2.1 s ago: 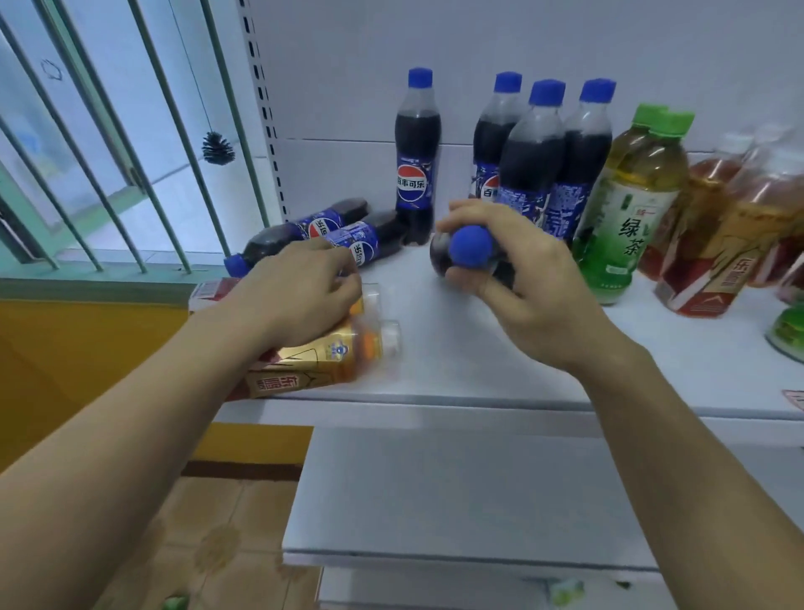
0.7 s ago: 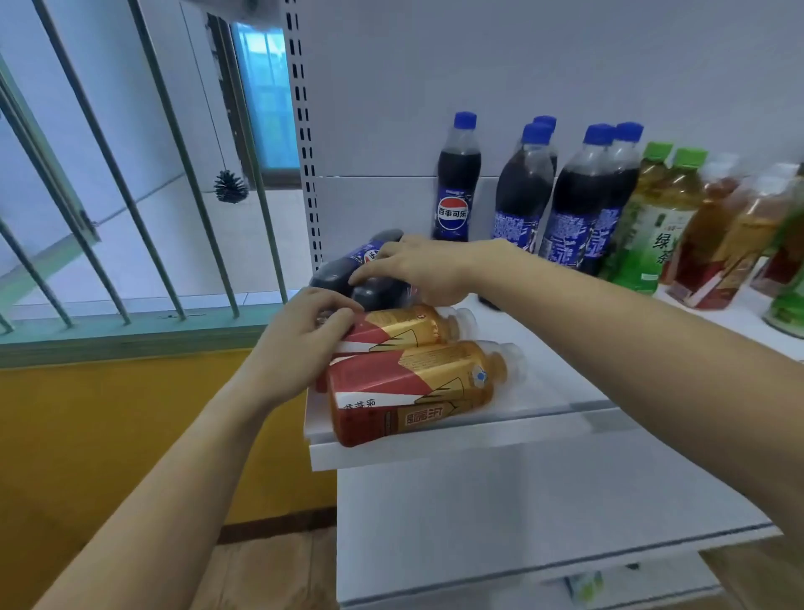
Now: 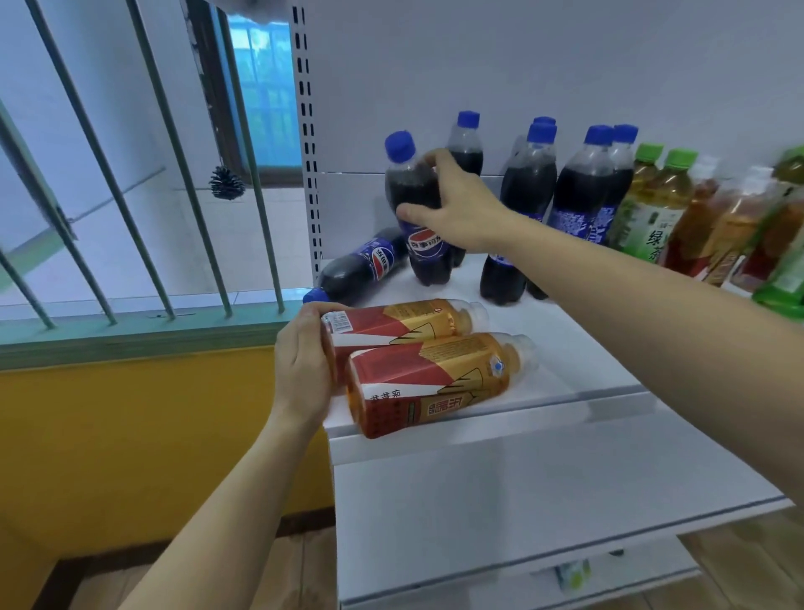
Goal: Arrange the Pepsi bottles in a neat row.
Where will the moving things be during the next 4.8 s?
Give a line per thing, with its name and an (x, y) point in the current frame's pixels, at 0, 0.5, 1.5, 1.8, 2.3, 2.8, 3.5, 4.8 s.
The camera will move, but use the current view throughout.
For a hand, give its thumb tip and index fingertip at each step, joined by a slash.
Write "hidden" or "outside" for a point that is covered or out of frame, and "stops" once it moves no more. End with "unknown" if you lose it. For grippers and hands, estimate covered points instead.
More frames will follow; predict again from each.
Pepsi bottle with blue cap: (362, 268) (362, 268) (342, 227) (355, 223) (360, 213) (365, 201) stops
red and gold energy drink bottle: (436, 380) (436, 380) (436, 380) (436, 380) (436, 380) (436, 380) (440, 360) (540, 277)
left hand: (311, 303)/(349, 315) (317, 304)/(353, 314) (317, 307)/(349, 320) (319, 307)/(349, 320) (318, 307)/(348, 322) (316, 310)/(349, 328) (347, 300)/(356, 290) (392, 366)/(352, 280)
right hand: (400, 208)/(416, 165) (402, 200)/(428, 170) (317, 235)/(300, 193) (322, 177)/(313, 94) (338, 160)/(349, 97) (341, 153)/(330, 121) (464, 384)/(475, 315) (437, 339)/(422, 279)

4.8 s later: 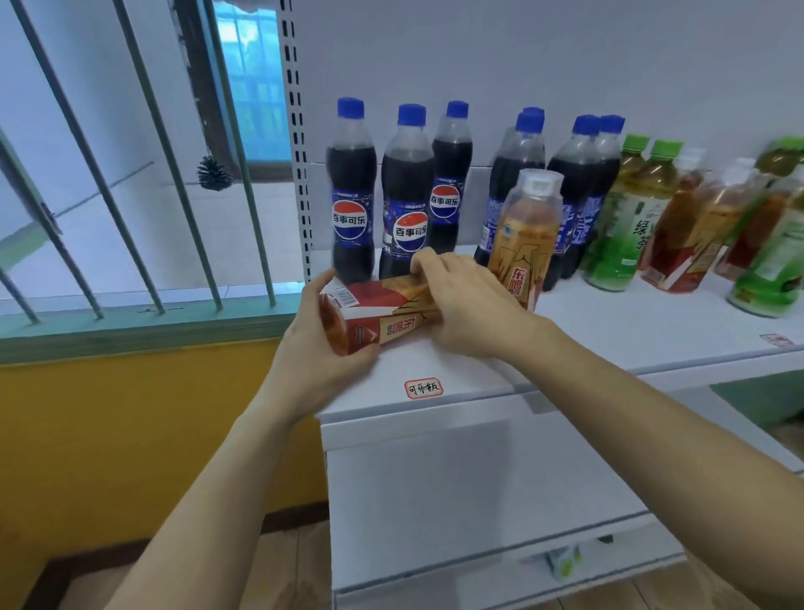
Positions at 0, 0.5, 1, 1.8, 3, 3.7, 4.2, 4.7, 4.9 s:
red and gold energy drink bottle: (389, 309) (417, 270) (412, 262) stops
left hand: (382, 354)/(342, 268) (390, 354)/(363, 296) (376, 343)/(368, 319) (616, 369)/(608, 332) outside outside outside outside outside
right hand: (427, 328)/(411, 268) (399, 250)/(386, 198) (420, 252)/(456, 186) (713, 366)/(711, 336) outside outside outside outside outside

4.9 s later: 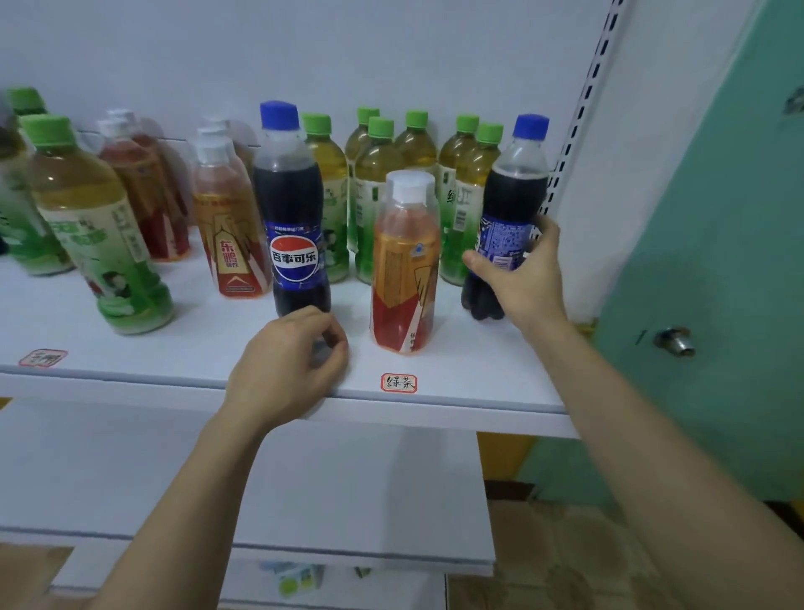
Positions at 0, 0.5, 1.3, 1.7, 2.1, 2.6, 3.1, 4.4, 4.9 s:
red and gold energy drink bottle: (406, 264) (406, 264) (373, 265) (370, 257) (370, 257) (370, 257) (370, 257) (320, 261) (182, 239)
Pepsi bottle with blue cap: (506, 220) (490, 231) (487, 232) (446, 235) (180, 217) outside outside outside outside
left hand: (344, 345)/(342, 345) (412, 312)/(356, 266) (399, 327)/(349, 276) (412, 379)/(365, 293) (189, 346)/(129, 259) (48, 326)/outside (46, 312)/outside (335, 343)/(278, 273) (232, 303)/(178, 265)
right hand: (464, 258)/(521, 220) (457, 280)/(490, 247) (457, 281)/(492, 236) (396, 305)/(436, 235) (155, 198)/(190, 144) outside outside (288, 262)/(348, 195) (146, 246)/(189, 164)

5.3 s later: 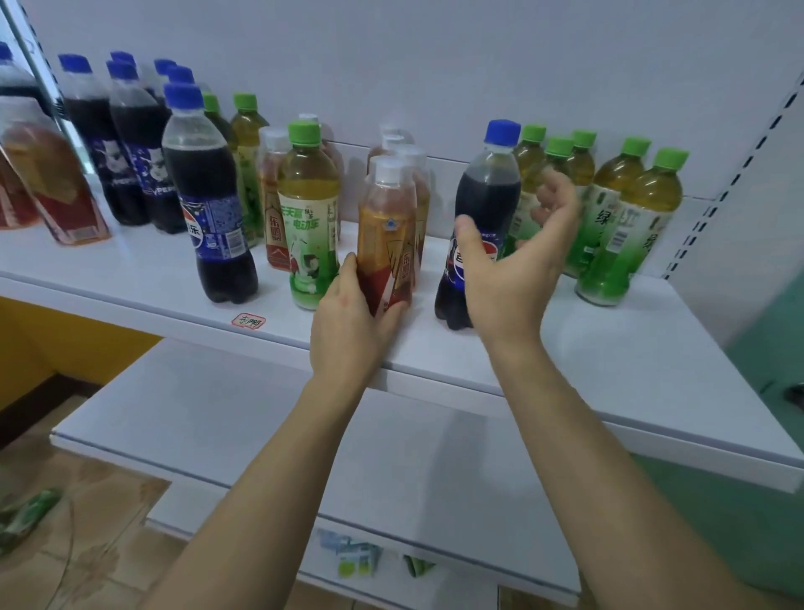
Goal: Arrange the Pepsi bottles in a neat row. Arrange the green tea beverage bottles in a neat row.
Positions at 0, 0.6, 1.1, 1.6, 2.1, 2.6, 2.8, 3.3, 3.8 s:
Pepsi bottle with blue cap: (479, 224) (336, 227) (51, 153) (124, 157) (138, 185) (138, 185) hidden hidden hidden
left hand: (404, 301)/(353, 253) (331, 340)/(271, 283) (119, 257)/(51, 204) (157, 237)/(129, 199) (96, 248)/(89, 229) (343, 319)/(365, 321) (468, 334)/(488, 323) (531, 343)/(530, 325) (615, 328)/(585, 281)
right hand: (464, 223)/(537, 183) (308, 238)/(355, 187) outside/(51, 102) (73, 147)/(123, 110) (100, 241)/(108, 195) (420, 310)/(413, 289) (541, 353)/(543, 329) (601, 353)/(602, 337) (674, 308)/(671, 288)

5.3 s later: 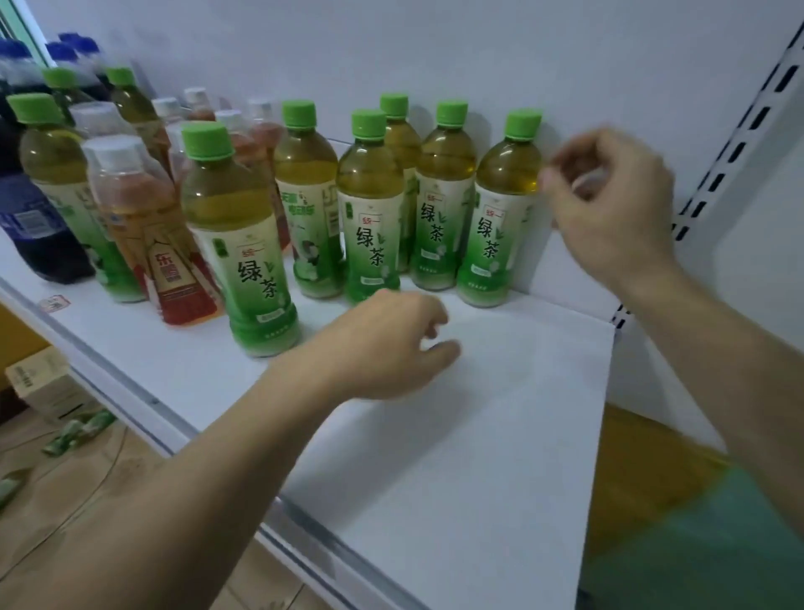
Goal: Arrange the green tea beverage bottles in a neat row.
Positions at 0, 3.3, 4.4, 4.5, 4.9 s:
green tea bottle: (371, 210) (375, 218) (502, 246) (502, 244) (504, 258)
left hand: (457, 344)/(438, 325) (471, 316)/(443, 319) (480, 343)/(474, 296) (480, 344)/(477, 295) (391, 358)/(401, 315)
right hand: (543, 167)/(548, 168) (360, 139)/(362, 123) (491, 163)/(495, 154) (486, 164)/(494, 157) (327, 96)/(336, 65)

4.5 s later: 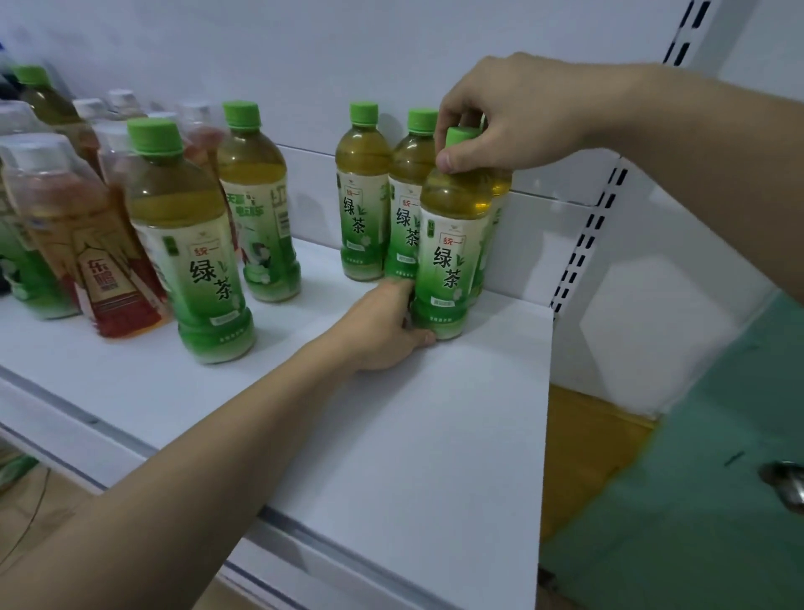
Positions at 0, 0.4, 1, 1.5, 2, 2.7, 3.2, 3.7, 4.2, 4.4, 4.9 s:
green tea bottle: (259, 205) (259, 205) (259, 205) (259, 205) (259, 205) (303, 202) (325, 210) (346, 213) (347, 214) (348, 212) (353, 211)
green tea bottle: (450, 236) (453, 250) (453, 250) (453, 250) (453, 250) (453, 250) (453, 250) (453, 250) (467, 244) (471, 242) (484, 242)
green tea bottle: (191, 245) (191, 245) (248, 241) (384, 230) (404, 237) (381, 224) stops
left hand: (436, 334)/(430, 289) (352, 348)/(359, 308) (249, 350)/(226, 277) (378, 310)/(378, 263) (378, 307)/(377, 262) (320, 275)/(301, 207) (324, 270)/(328, 222) (330, 271)/(337, 232) (314, 209)/(359, 222) (309, 204)/(361, 218) (319, 205)/(371, 216)
right hand: (430, 161)/(437, 155) (276, 91)/(282, 63) (211, 149)/(233, 152) (348, 136)/(367, 141) (220, 82)/(244, 66) (253, 128)/(312, 127) (286, 115)/(312, 116) (415, 12)/outside (412, 306)/(482, 245) (421, 309)/(467, 249) (427, 316)/(470, 259)

